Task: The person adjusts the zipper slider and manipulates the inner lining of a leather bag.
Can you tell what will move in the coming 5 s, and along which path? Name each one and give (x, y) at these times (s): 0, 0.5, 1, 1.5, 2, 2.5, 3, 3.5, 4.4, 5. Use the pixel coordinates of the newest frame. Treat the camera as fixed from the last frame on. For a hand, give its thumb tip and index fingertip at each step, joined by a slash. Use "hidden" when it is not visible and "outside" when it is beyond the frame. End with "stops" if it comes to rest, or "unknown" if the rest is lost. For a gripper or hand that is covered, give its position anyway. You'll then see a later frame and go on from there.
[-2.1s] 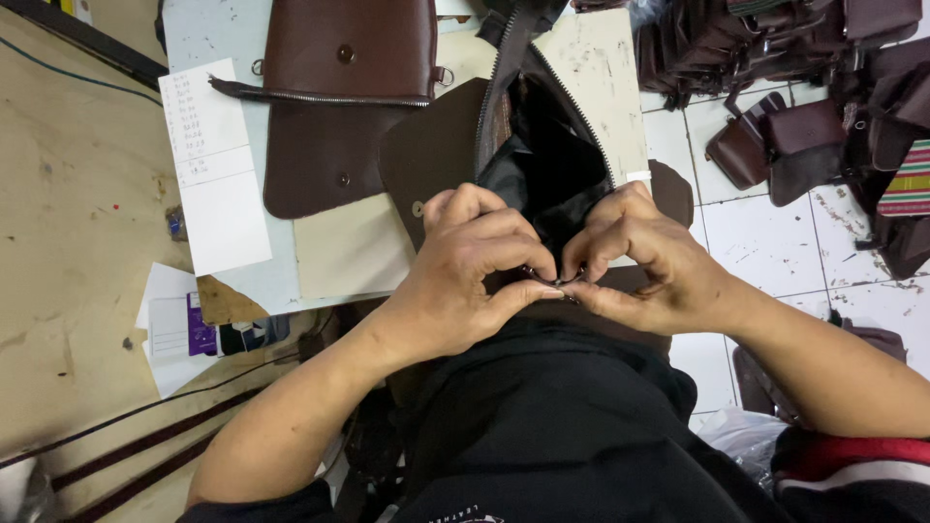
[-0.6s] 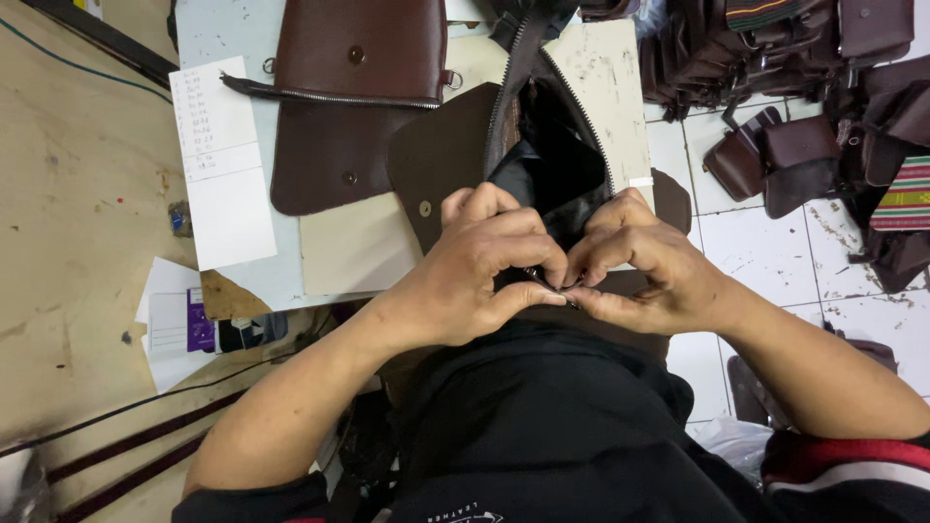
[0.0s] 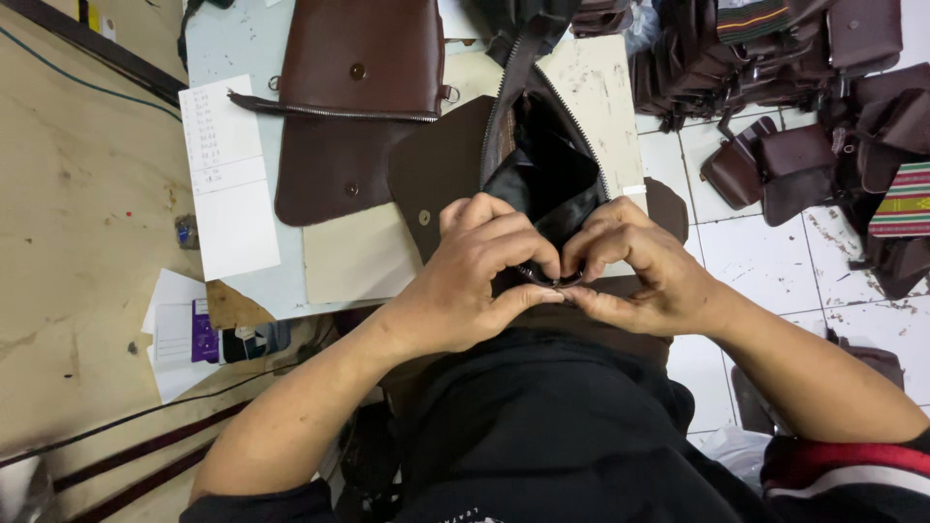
left hand: (563, 299)/(555, 281) (564, 302)/(549, 291) (566, 301)/(530, 257) (539, 243)/(540, 237) (566, 300)/(554, 257) (573, 287)/(553, 271) (570, 276)/(545, 271) (562, 276)/(539, 267) (563, 273)/(534, 269) (561, 279)/(540, 275)
right hand: (569, 296)/(593, 279) (570, 301)/(597, 285) (595, 261)/(549, 201) (569, 253)/(554, 228) (564, 236)/(576, 230) (575, 268)/(584, 265) (586, 275)/(570, 259) (579, 257)/(573, 254) (586, 268)/(576, 271) (583, 265)/(568, 262)

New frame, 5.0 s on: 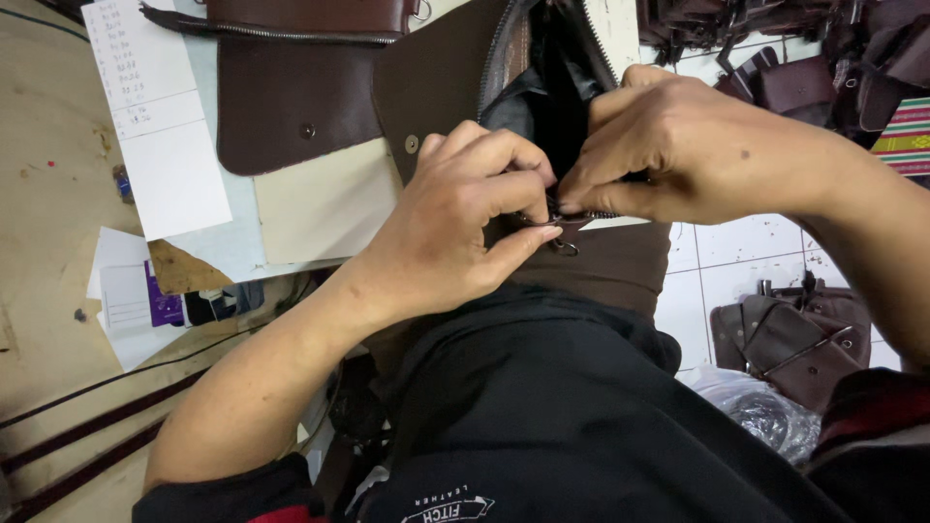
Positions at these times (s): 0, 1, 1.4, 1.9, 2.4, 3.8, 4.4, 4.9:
left hand: (555, 234)/(530, 231) (554, 226)/(523, 225) (565, 227)/(532, 223) (558, 229)/(546, 221) (560, 223)/(553, 216) (557, 234)/(541, 218) (555, 235)/(547, 221) (553, 226)/(548, 218)
right hand: (580, 217)/(563, 213) (579, 221)/(556, 213) (590, 223)/(571, 237) (600, 210)/(570, 220) (611, 213)/(570, 217) (574, 231)/(571, 222) (570, 236)/(564, 216) (573, 229)/(564, 210)

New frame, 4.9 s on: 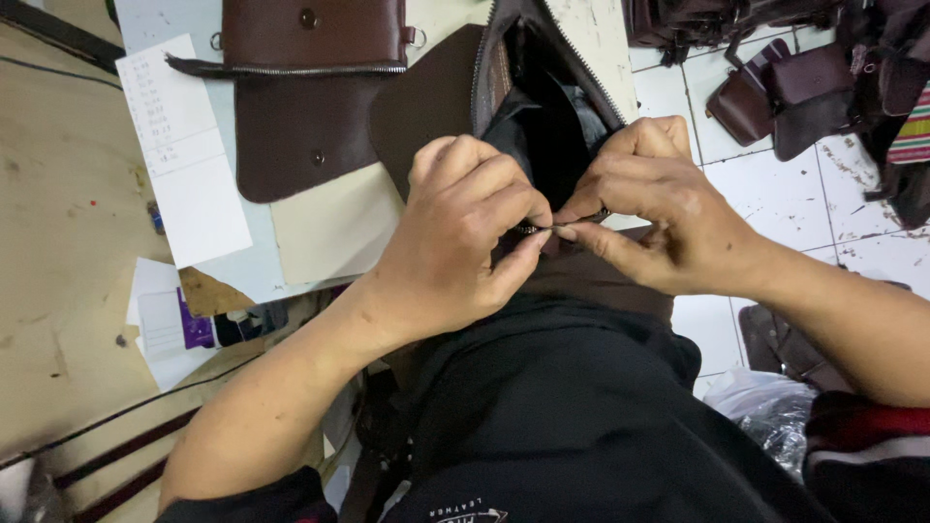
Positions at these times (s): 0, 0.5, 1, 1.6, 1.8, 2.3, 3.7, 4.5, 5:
left hand: (544, 234)/(538, 227) (561, 232)/(547, 232) (555, 244)/(545, 213) (569, 227)/(561, 221) (562, 232)/(558, 220) (543, 247)/(525, 226) (525, 229)/(509, 229) (527, 227)/(518, 244) (518, 229)/(504, 251)
right hand: (564, 237)/(555, 219) (582, 243)/(576, 232) (598, 246)/(581, 214) (611, 243)/(584, 201) (608, 228)/(585, 187) (625, 149)/(596, 160) (614, 201)/(573, 206) (639, 167)/(566, 190) (640, 205)/(565, 222)

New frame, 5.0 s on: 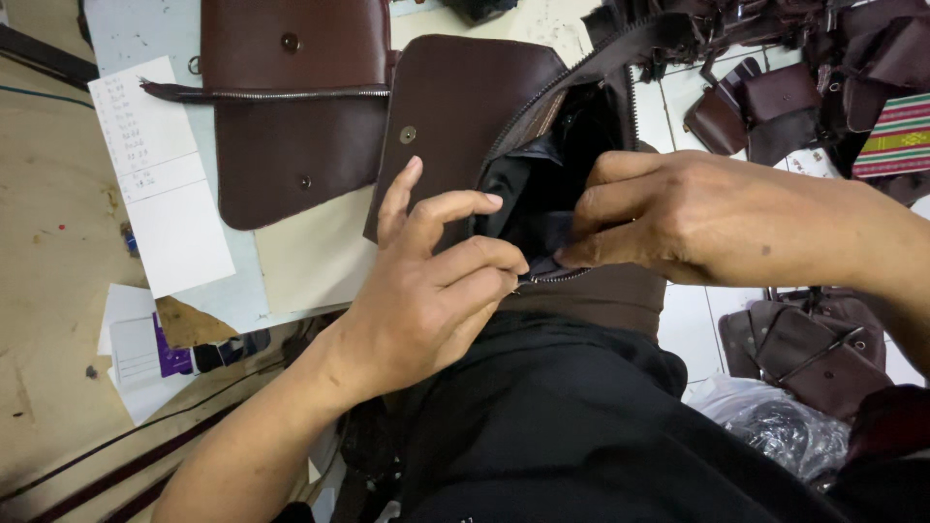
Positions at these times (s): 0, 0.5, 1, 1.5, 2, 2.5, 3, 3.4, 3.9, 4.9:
dark brown leather bag with black lining: (520, 169) (523, 172) (527, 174) (526, 173) (509, 179) (509, 185) (567, 245) (569, 243) (563, 178) (590, 213)
left hand: (515, 270)/(502, 292) (515, 275)/(499, 294) (511, 277)/(504, 292) (504, 270)/(491, 294) (513, 276)/(492, 298) (523, 284)/(521, 288) (554, 368)/(549, 371) (559, 377)/(559, 359) (536, 324)/(561, 230) (631, 268)/(597, 250)
right hand: (634, 243)/(560, 260) (626, 254)/(558, 271) (612, 271)/(577, 276) (566, 286)/(560, 271) (550, 283)/(542, 276) (559, 302)/(542, 272) (610, 324)/(602, 314) (622, 328)/(606, 319) (628, 267)/(608, 252) (667, 274)/(649, 253)

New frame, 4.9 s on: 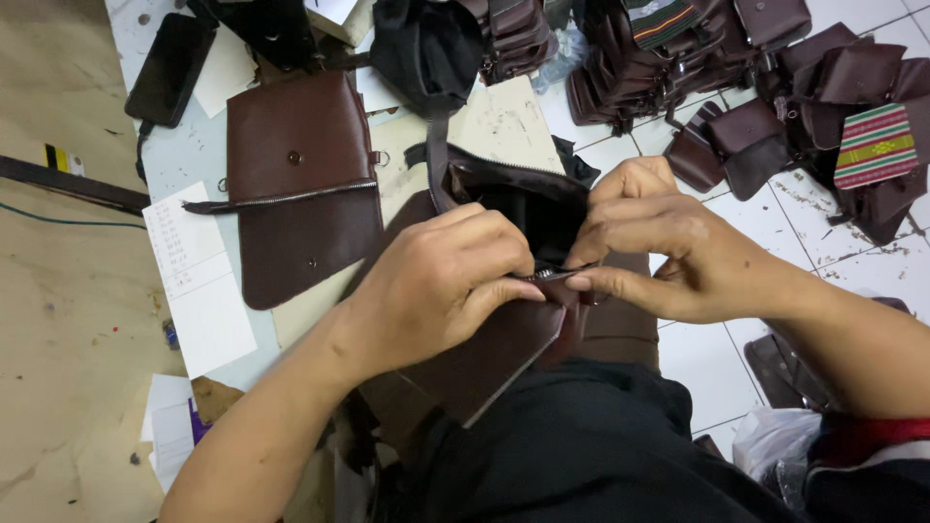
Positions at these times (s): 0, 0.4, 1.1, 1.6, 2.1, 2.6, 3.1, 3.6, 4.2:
dark brown leather bag with black lining: (509, 254) (491, 256) (495, 249) (508, 249) (511, 270) (513, 244) (513, 223) stops
left hand: (543, 291)/(517, 281) (535, 296)/(524, 278) (548, 281)/(530, 281) (530, 265)/(537, 253) (528, 284)/(540, 255) (507, 222)/(529, 221) (574, 247)/(553, 240) (565, 241)/(550, 238) (563, 236)/(548, 230)
right hand: (577, 293)/(565, 279) (563, 294)/(556, 287) (563, 295)/(560, 277) (590, 277)/(578, 264) (601, 293)/(588, 287) (603, 267)/(596, 250) (599, 248)/(583, 230) (600, 248)/(586, 228) (588, 251)/(584, 228)

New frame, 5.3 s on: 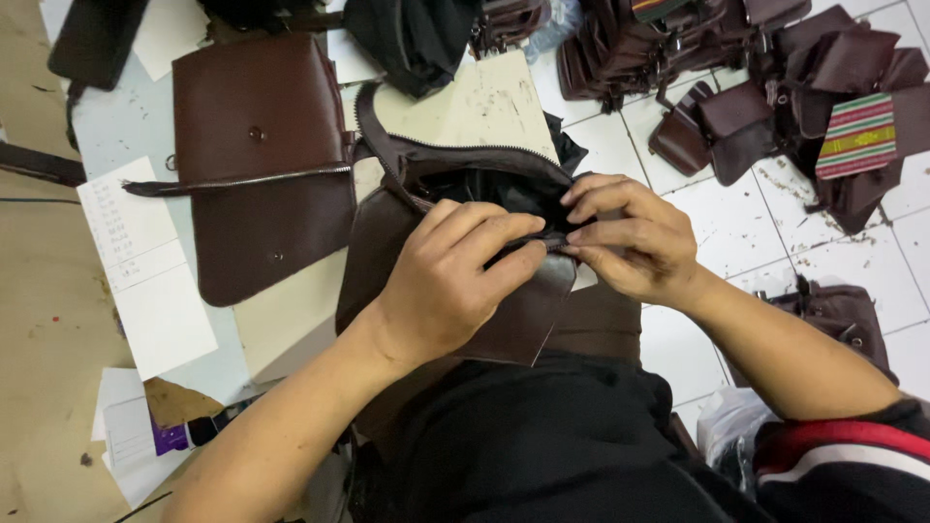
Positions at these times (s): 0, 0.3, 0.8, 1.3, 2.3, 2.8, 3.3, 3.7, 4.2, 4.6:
dark brown leather bag with black lining: (472, 232) (473, 230) (471, 230) (469, 236) (478, 245) (474, 252) (472, 245) (479, 247) (481, 232) (477, 246)
left hand: (527, 238)/(536, 251) (534, 240)/(535, 253) (536, 240)/(536, 254) (518, 267)/(531, 247) (496, 259)/(512, 268) (505, 284)/(514, 282) (521, 254)/(534, 271) (551, 274)/(548, 273) (554, 259)/(569, 244) (562, 279)/(563, 248)
right hand: (573, 250)/(575, 240) (565, 248)/(588, 235) (567, 250)/(584, 235) (572, 260)/(568, 250) (566, 288)/(560, 258) (571, 290)/(570, 277) (563, 289)/(573, 271) (576, 293)/(582, 283) (597, 275)/(581, 251) (581, 280)/(569, 264)

